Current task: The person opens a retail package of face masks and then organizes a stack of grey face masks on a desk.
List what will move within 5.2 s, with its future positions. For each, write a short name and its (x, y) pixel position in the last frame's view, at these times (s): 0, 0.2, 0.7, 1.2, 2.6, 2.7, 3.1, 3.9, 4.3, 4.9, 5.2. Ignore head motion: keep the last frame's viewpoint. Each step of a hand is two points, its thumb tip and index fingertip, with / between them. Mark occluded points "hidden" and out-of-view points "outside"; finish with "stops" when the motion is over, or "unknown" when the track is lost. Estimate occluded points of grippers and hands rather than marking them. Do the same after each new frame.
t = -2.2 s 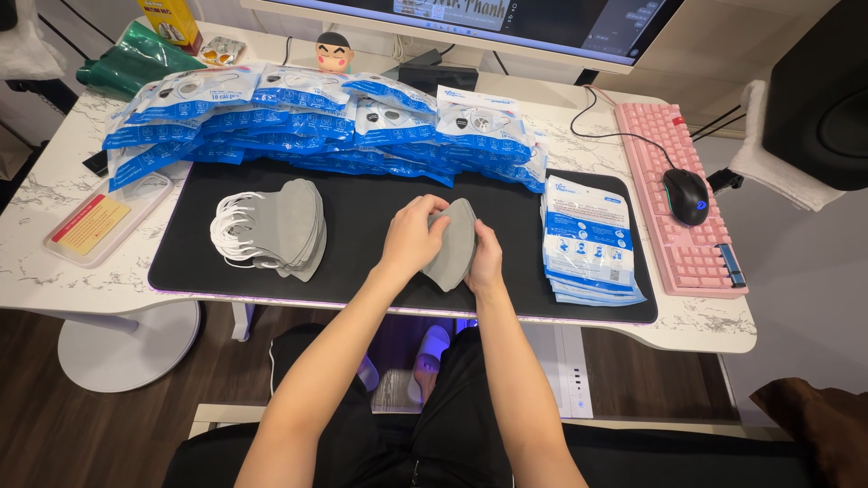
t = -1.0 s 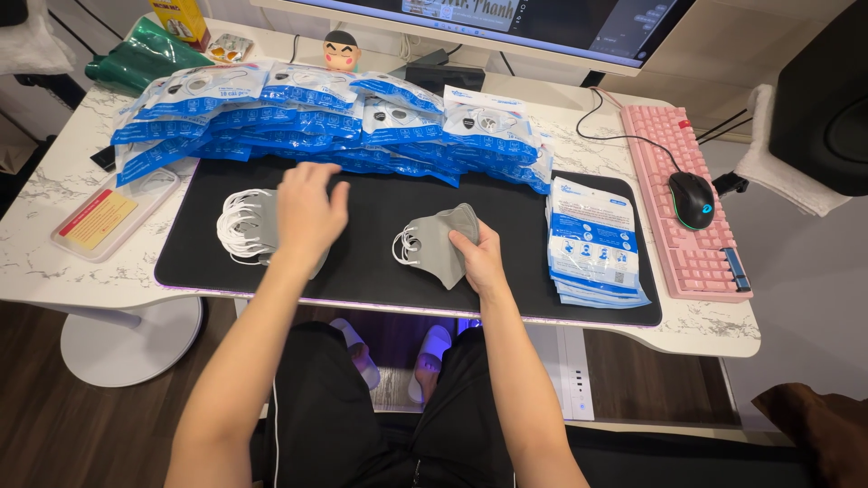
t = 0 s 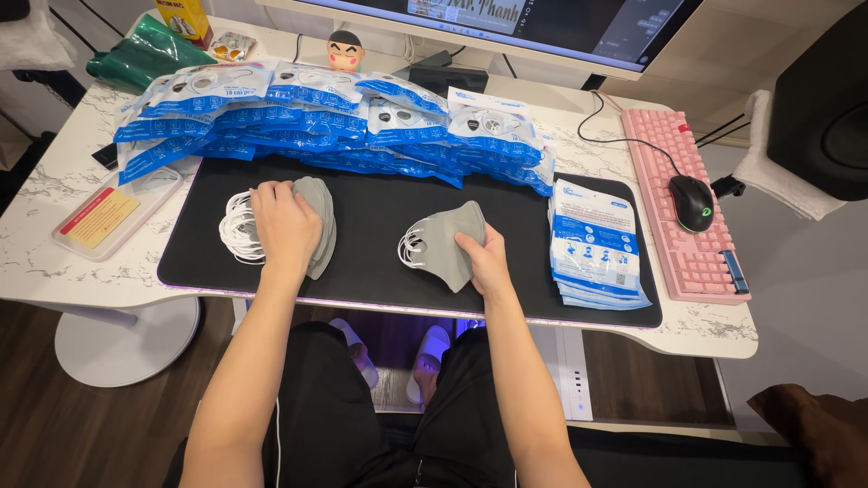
grey face mask: (306, 217) (307, 217) (309, 214) (303, 216) (456, 247) (459, 247) hidden hidden hidden hidden hidden
left hand: (295, 197)/(291, 187) (297, 197)/(289, 190) (296, 198)/(289, 188) (285, 193)/(282, 198) (457, 214)/(455, 213) (457, 215)/(455, 213) (457, 215)/(452, 213) (357, 181)/(355, 177) (296, 195)/(295, 190) (298, 194)/(291, 189) (298, 194)/(288, 191)

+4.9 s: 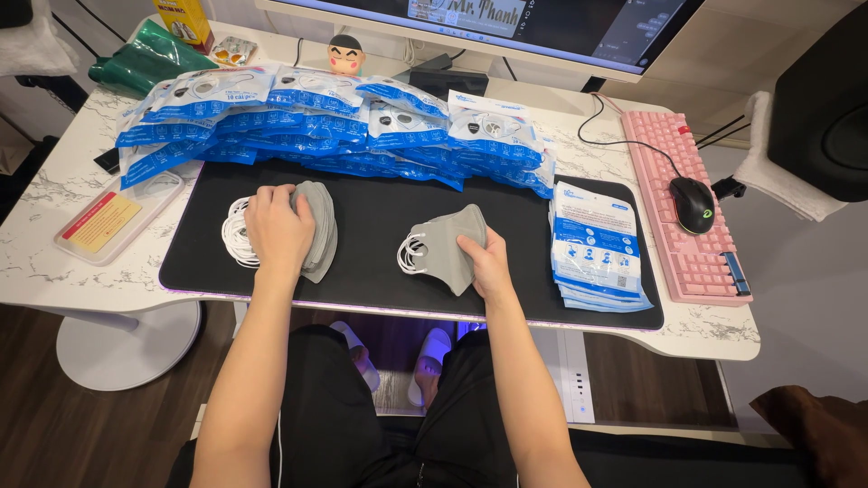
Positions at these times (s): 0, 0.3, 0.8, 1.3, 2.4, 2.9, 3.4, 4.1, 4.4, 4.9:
stack of grey face masks: (449, 248) (449, 248) (449, 247) (447, 247) (468, 253) (462, 254) (459, 252) (458, 250) (459, 250) (448, 246)
grey face mask: (315, 222) (316, 222) (318, 221) (325, 217) (458, 246) hidden hidden hidden hidden hidden
left hand: (299, 198)/(293, 193) (300, 198)/(289, 195) (298, 198)/(290, 194) (294, 196)/(291, 197) (445, 219)/(447, 207) (457, 226)/(458, 216) (450, 224)/(450, 219) (447, 221)/(451, 213) (447, 221)/(454, 214) (355, 185)/(356, 179)

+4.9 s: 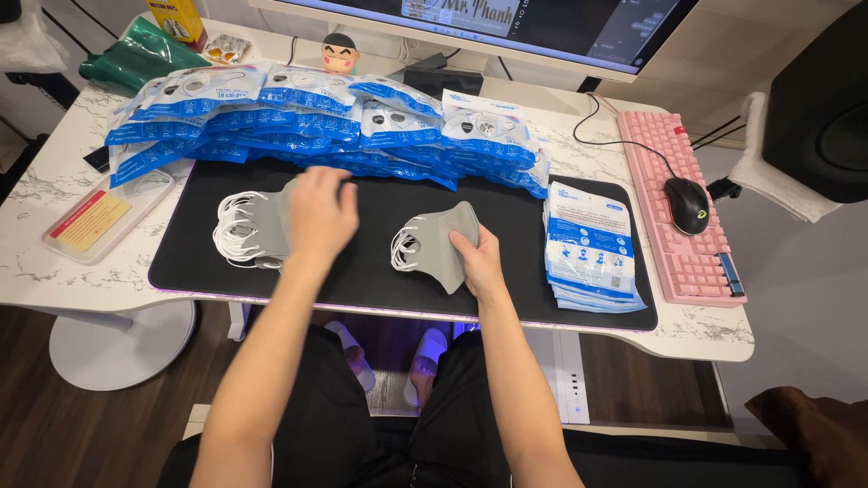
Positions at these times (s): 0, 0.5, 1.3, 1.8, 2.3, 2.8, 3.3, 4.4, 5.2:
stack of grey face masks: (441, 245) (441, 246) (442, 246) (442, 246) (442, 245) (462, 249) (457, 249) (442, 244) (441, 244)
grey face mask: (273, 221) (273, 221) (301, 221) (306, 218) (345, 213) (447, 242) (462, 244) hidden hidden
grey face mask: hidden hidden hidden hidden hidden (281, 222) (281, 222) (281, 222) (305, 221)
left hand: (347, 184)/(348, 178) (291, 194)/(292, 188) (292, 195)/(281, 193) (285, 197)/(283, 191) (329, 186)/(335, 179) (442, 213)/(443, 203) (453, 220)/(452, 213) (359, 181)/(350, 175) (289, 196)/(280, 196)
right hand: (449, 228)/(449, 223) (449, 228)/(448, 222) (448, 229)/(449, 223) (449, 230)/(448, 222) (449, 229)/(450, 223) (447, 225)/(448, 222) (475, 212)/(456, 219) (449, 232)/(449, 221) (450, 233)/(451, 223)

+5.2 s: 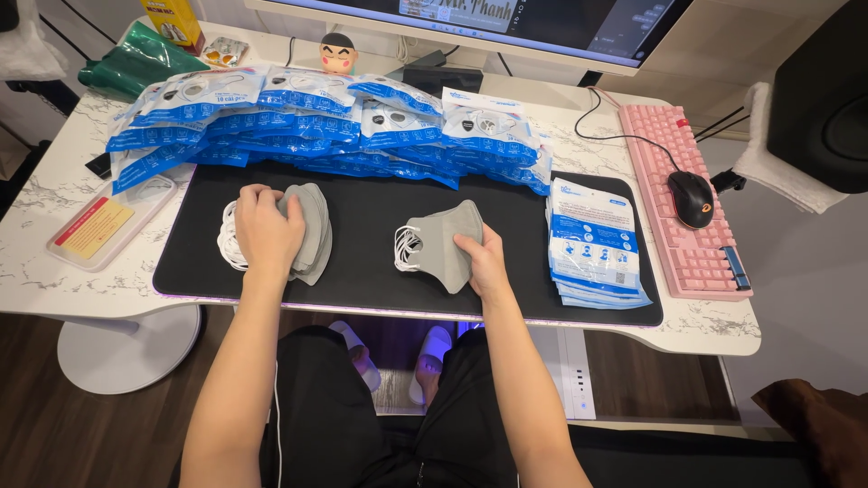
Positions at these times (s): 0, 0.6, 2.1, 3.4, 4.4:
stack of grey face masks: (443, 244) (445, 245) (461, 250) (444, 245) (443, 245)
grey face mask: (306, 224) (305, 222) (457, 247) hidden hidden
grey face mask: hidden hidden (287, 226) (287, 226) (311, 224)
left hand: (290, 199)/(281, 199) (282, 198)/(279, 198) (458, 222)/(456, 212) (410, 202)/(406, 195) (298, 201)/(286, 192)

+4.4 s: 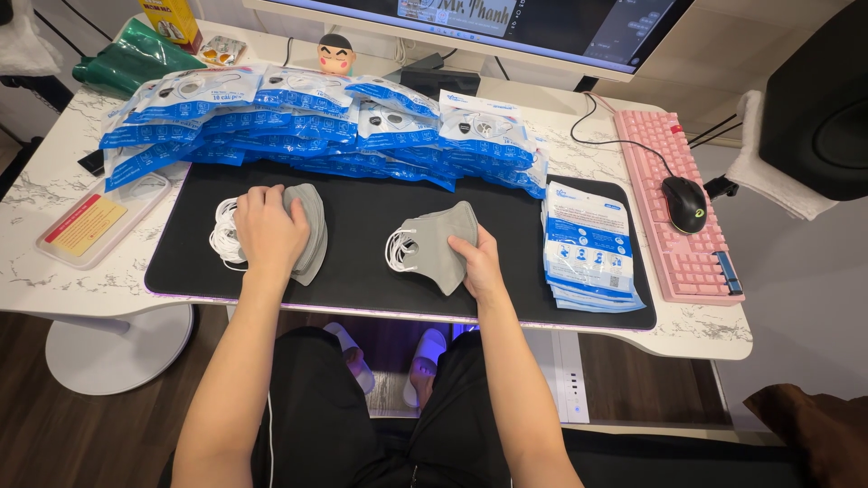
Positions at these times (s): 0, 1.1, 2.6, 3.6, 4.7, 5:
stack of grey face masks: (439, 247) (440, 246) (457, 253) (454, 253) (446, 248) (445, 249)
grey face mask: (306, 224) (306, 223) (442, 255) hidden hidden hidden
left hand: (294, 201)/(282, 192) (287, 201)/(281, 194) (448, 226)/(448, 215) (456, 223)/(448, 209) (455, 222)/(435, 221) (447, 223)/(431, 228)

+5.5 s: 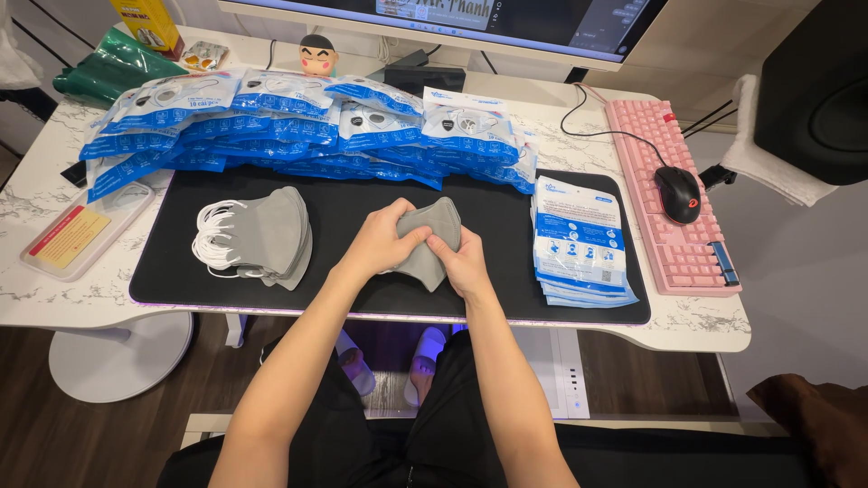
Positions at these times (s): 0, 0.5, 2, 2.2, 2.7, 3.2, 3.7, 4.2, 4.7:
stack of grey face masks: (427, 245) (426, 246) (423, 240) (424, 241) (414, 229) (429, 265) (451, 234) (434, 245) (433, 244)
blue and white mask package: (580, 235) (580, 235) (576, 234) (578, 237) (515, 274) (420, 209) (382, 227) (365, 225) (370, 225)
left hand: (430, 229)/(416, 223) (424, 234)/(416, 224) (549, 280)/(560, 273) (547, 286)/(562, 278) (497, 226)/(500, 222) (360, 173)/(375, 155) (445, 233)/(435, 202) (403, 248)/(397, 201) (406, 242)/(399, 227)
right hand: (425, 235)/(428, 229) (423, 235)/(426, 228) (428, 227)/(433, 228) (430, 227)/(434, 228) (435, 225)/(439, 223) (426, 224)/(432, 209) (435, 231)/(436, 230) stops

